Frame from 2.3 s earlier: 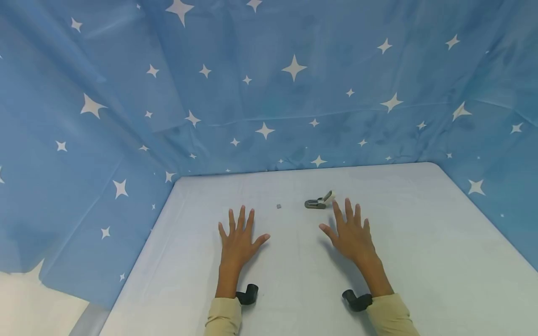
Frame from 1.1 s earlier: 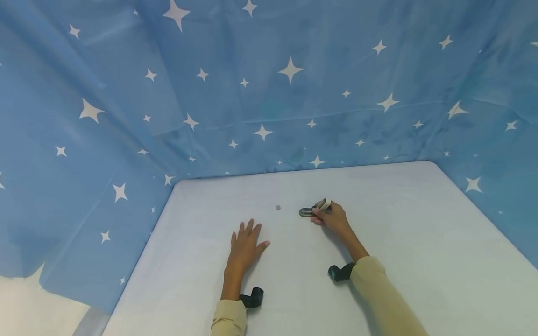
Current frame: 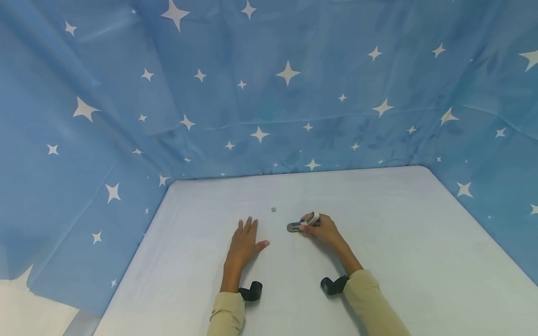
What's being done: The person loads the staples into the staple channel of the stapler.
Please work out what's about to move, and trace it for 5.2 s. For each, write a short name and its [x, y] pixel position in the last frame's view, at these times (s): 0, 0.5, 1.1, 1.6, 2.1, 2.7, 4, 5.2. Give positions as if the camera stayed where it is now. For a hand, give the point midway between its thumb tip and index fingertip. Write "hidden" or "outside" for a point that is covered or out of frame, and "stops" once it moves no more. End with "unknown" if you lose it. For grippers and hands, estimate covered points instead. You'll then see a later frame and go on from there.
small strip of staples: [273, 210] [273, 210] [273, 210] [275, 209] [274, 210] [293, 220] hidden hidden
left hand: [266, 233] [266, 218] [276, 212] [279, 210] [280, 209] [298, 219] stops

